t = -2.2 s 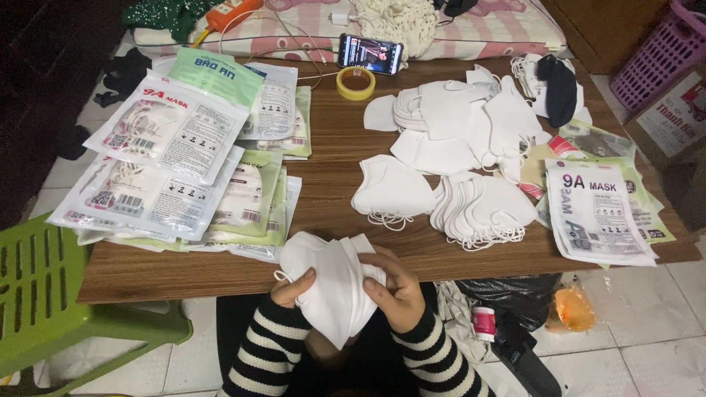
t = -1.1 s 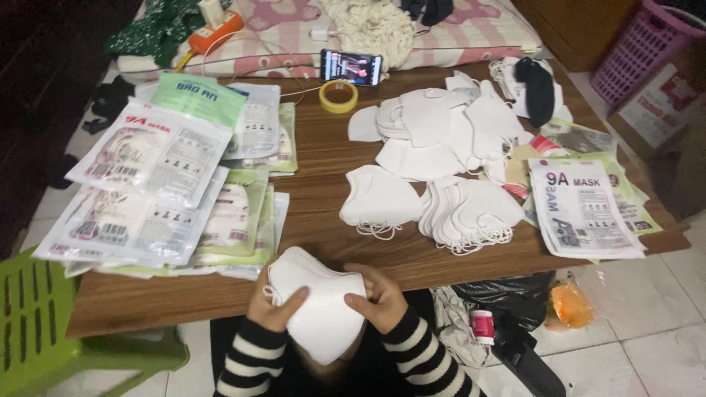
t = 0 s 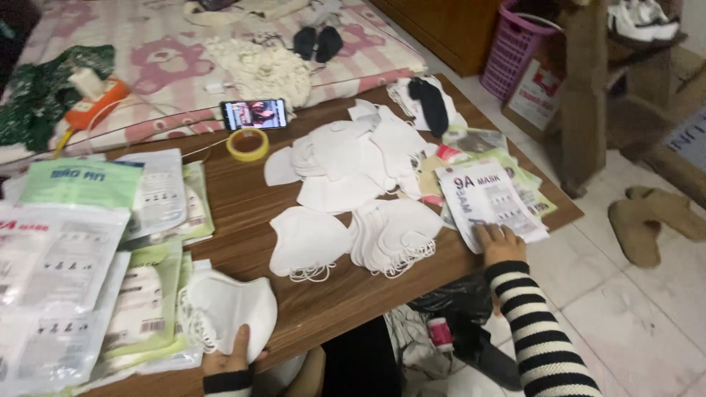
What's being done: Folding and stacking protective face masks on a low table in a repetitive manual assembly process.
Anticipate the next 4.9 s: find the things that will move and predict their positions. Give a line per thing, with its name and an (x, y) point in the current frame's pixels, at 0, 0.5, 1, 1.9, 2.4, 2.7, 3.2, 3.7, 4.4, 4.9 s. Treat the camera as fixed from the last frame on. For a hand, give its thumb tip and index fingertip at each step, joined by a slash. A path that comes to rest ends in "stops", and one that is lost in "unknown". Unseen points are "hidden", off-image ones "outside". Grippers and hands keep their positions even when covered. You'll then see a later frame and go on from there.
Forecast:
stack of white face masks: (232, 313) (233, 313) (219, 327) (227, 379) (342, 326) (363, 331) (381, 324) (376, 329) (381, 308) (372, 326)
mask pouch with purple 9A lettering: (491, 203) (486, 187) (461, 193) (266, 321) (233, 336) (251, 314) (262, 319) (263, 329) (255, 319) (259, 315)
left hand: (243, 333)/(237, 329) (243, 337)/(230, 326) (231, 351)/(223, 338) outside (296, 373)/(272, 345) (290, 365)/(279, 328) (264, 369)/(273, 353) (305, 336)/(297, 317) (312, 342)/(299, 312) (314, 360)/(306, 318)
right hand: (484, 248)/(479, 226) (478, 221)/(485, 214) (464, 198)/(463, 185) (282, 334)/(250, 335) (356, 339)/(355, 319) (378, 340)/(378, 326) (395, 342)/(397, 326) (393, 345)/(389, 324) (393, 325)/(389, 303) (393, 336)/(383, 311)

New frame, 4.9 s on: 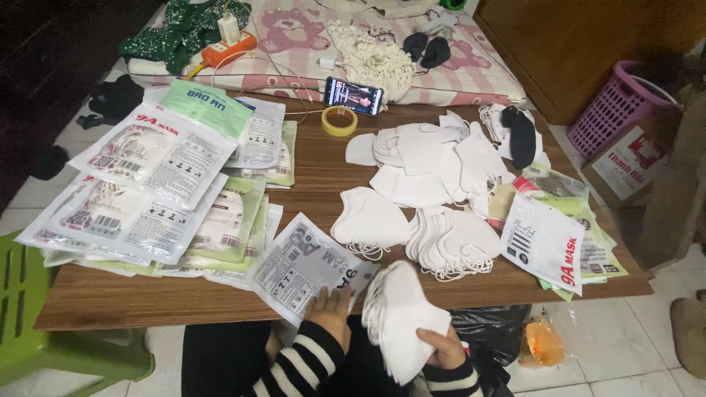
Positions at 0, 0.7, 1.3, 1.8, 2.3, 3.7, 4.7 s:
stack of white face masks: (402, 320) (342, 366) (333, 366) (348, 353) (352, 350) (374, 320) hidden
mask pouch with purple 9A lettering: (309, 270) (318, 281) (313, 281) (314, 280) (313, 276) (308, 283) (332, 294)
left hand: (342, 330)/(344, 290) (327, 326)/(329, 329) (324, 320)/(325, 323) (336, 322)/(332, 317) (331, 317)/(330, 306) (345, 309)/(343, 289) (354, 329)/(351, 312)
right hand: (421, 335)/(416, 310) (371, 365)/(348, 354) (360, 369)/(338, 354) (365, 355)/(349, 341) (372, 356)/(351, 344) (385, 314)/(388, 294) (376, 330)/(377, 320)

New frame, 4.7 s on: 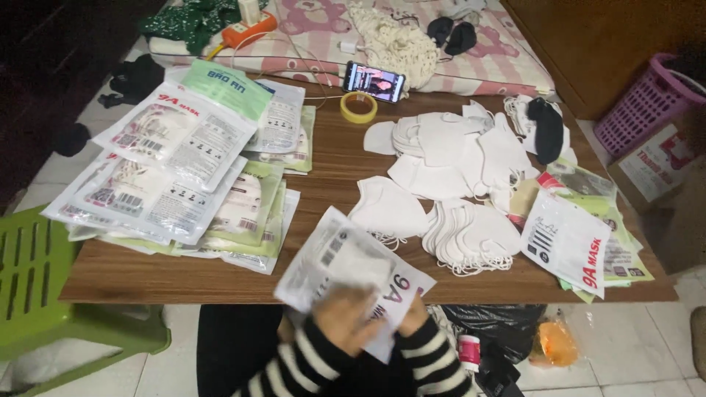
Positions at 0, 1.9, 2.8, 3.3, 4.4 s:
mask pouch with purple 9A lettering: (353, 278) (341, 149) stops
small bunch of white face masks: (387, 208) (387, 208) (376, 229) (356, 304) (331, 310)
white folded face mask: hidden hidden hidden (388, 229) (372, 227)
left hand: (373, 313)/(371, 297) (318, 341)/(317, 337) (325, 252)/(327, 245) (336, 289)/(338, 276) (309, 293)/(315, 286)
right hand: (392, 316)/(394, 307) (379, 212)/(384, 198) (399, 223)/(397, 220) (350, 288)/(349, 282) (391, 232)/(398, 214)

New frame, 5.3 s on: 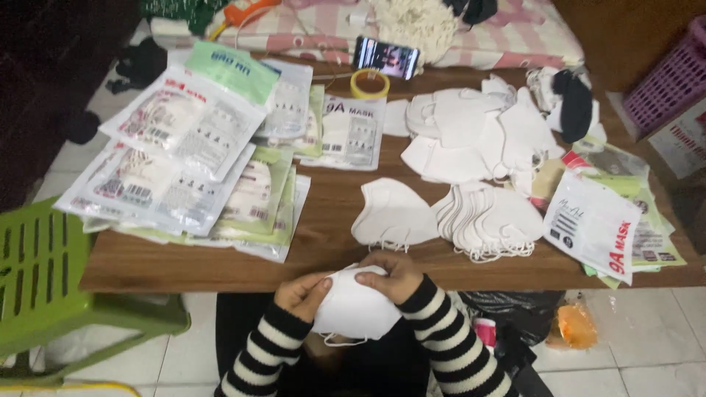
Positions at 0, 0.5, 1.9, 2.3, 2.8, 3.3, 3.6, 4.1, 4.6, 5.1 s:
small bunch of white face masks: (353, 303) (354, 313) (327, 287) (323, 303) (343, 309) (334, 297) (331, 300) (333, 294) (326, 290) (322, 286)
white folded face mask: (357, 304) (355, 314) (327, 287) hidden hidden hidden hidden hidden hidden hidden
white folded face mask: (394, 214) (394, 214) (385, 234) (364, 299) (355, 310) (334, 297) (332, 299) (334, 293) (326, 289) hidden
white folded face mask: hidden hidden hidden (391, 208) (391, 208) (391, 208) (391, 208) (382, 208) (382, 214) (361, 297)
left hand: (327, 284)/(333, 279) (335, 288)/(345, 278) (306, 279)/(309, 271) (317, 286)/(321, 276) (327, 291)/(333, 281) (301, 277)/(309, 270) (300, 279)/(303, 268) (303, 279)/(304, 268) (296, 275)/(297, 265) (301, 272)/(303, 263)
right hand: (360, 278)/(360, 273) (354, 288)/(354, 280) (401, 218)/(404, 211) (357, 279)/(354, 270) (344, 285)/(344, 278) (357, 303)/(342, 282) (376, 248)/(378, 241) (389, 211)/(408, 184) (398, 205)/(399, 198) (368, 267)/(367, 262)

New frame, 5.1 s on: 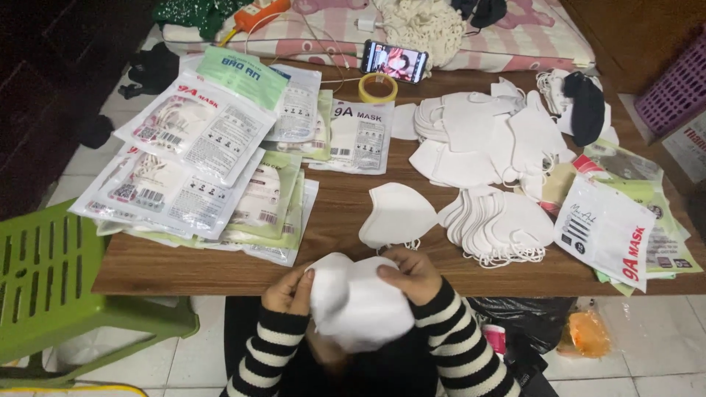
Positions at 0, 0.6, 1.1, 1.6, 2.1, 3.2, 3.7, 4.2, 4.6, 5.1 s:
small bunch of white face masks: (331, 291) (348, 314) (340, 294) (338, 304) (334, 304) (341, 320) (341, 315) (336, 307) (328, 311) (344, 325)
white folded face mask: (370, 302) (348, 314) (340, 294) (338, 304) (335, 304) hidden hidden hidden hidden hidden
white folded face mask: (397, 215) (397, 215) (397, 215) (397, 215) (388, 230) (339, 321) (346, 316) (343, 310) hidden hidden
white folded face mask: hidden hidden hidden hidden hidden (390, 221) (390, 221) (386, 220) (369, 312) (349, 327)
left hand: (311, 276)/(313, 268) (322, 282)/(328, 275) (321, 290)/(321, 275) (314, 289)/(316, 277) (311, 284)/(312, 275) (322, 295)/(328, 282) (324, 296)/(326, 281) (316, 290)/(315, 277) (317, 293)/(318, 284) (318, 299)/(319, 289)
right hand: (376, 273)/(376, 268) (361, 279)/(362, 277) (381, 240)/(385, 234) (393, 222)/(415, 190) (399, 215)/(407, 202) (351, 284)/(352, 278) (394, 219)/(411, 188) (400, 214)/(405, 204) (372, 288)/(372, 275) (351, 310)/(352, 300)

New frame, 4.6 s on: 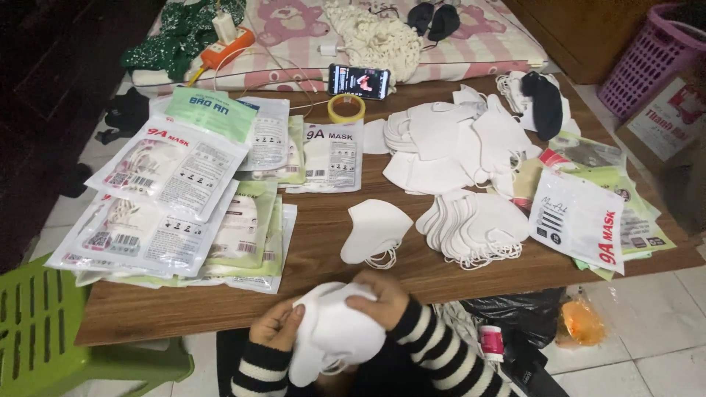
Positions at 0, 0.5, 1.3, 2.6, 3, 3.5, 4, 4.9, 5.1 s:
small bunch of white face masks: (313, 329) (331, 341) (328, 320) (340, 283) (336, 278) (336, 281) (332, 283) stops
white folded face mask: (346, 324) (332, 342) (330, 321) (340, 282) (335, 277) (336, 282) (330, 284) hidden hidden
white folded face mask: (375, 229) (375, 229) (375, 229) (374, 226) (374, 226) (376, 230) (370, 231) (330, 281) (326, 284)
left hand: (301, 312)/(302, 303) (304, 318)/(305, 308) (295, 316)/(292, 302) (326, 275)/(329, 263) (320, 273)/(325, 257) (320, 277)/(322, 257) (316, 273)/(320, 260) (309, 257)/(314, 260) (308, 257)/(313, 255)
right hand: (351, 300)/(352, 287) (333, 325)/(334, 314) (354, 308)/(368, 276) (375, 227)/(399, 203) (375, 228)/(400, 205) (388, 233)/(398, 206) (398, 220)/(396, 217) (361, 247)/(362, 243) (380, 223)/(388, 210)

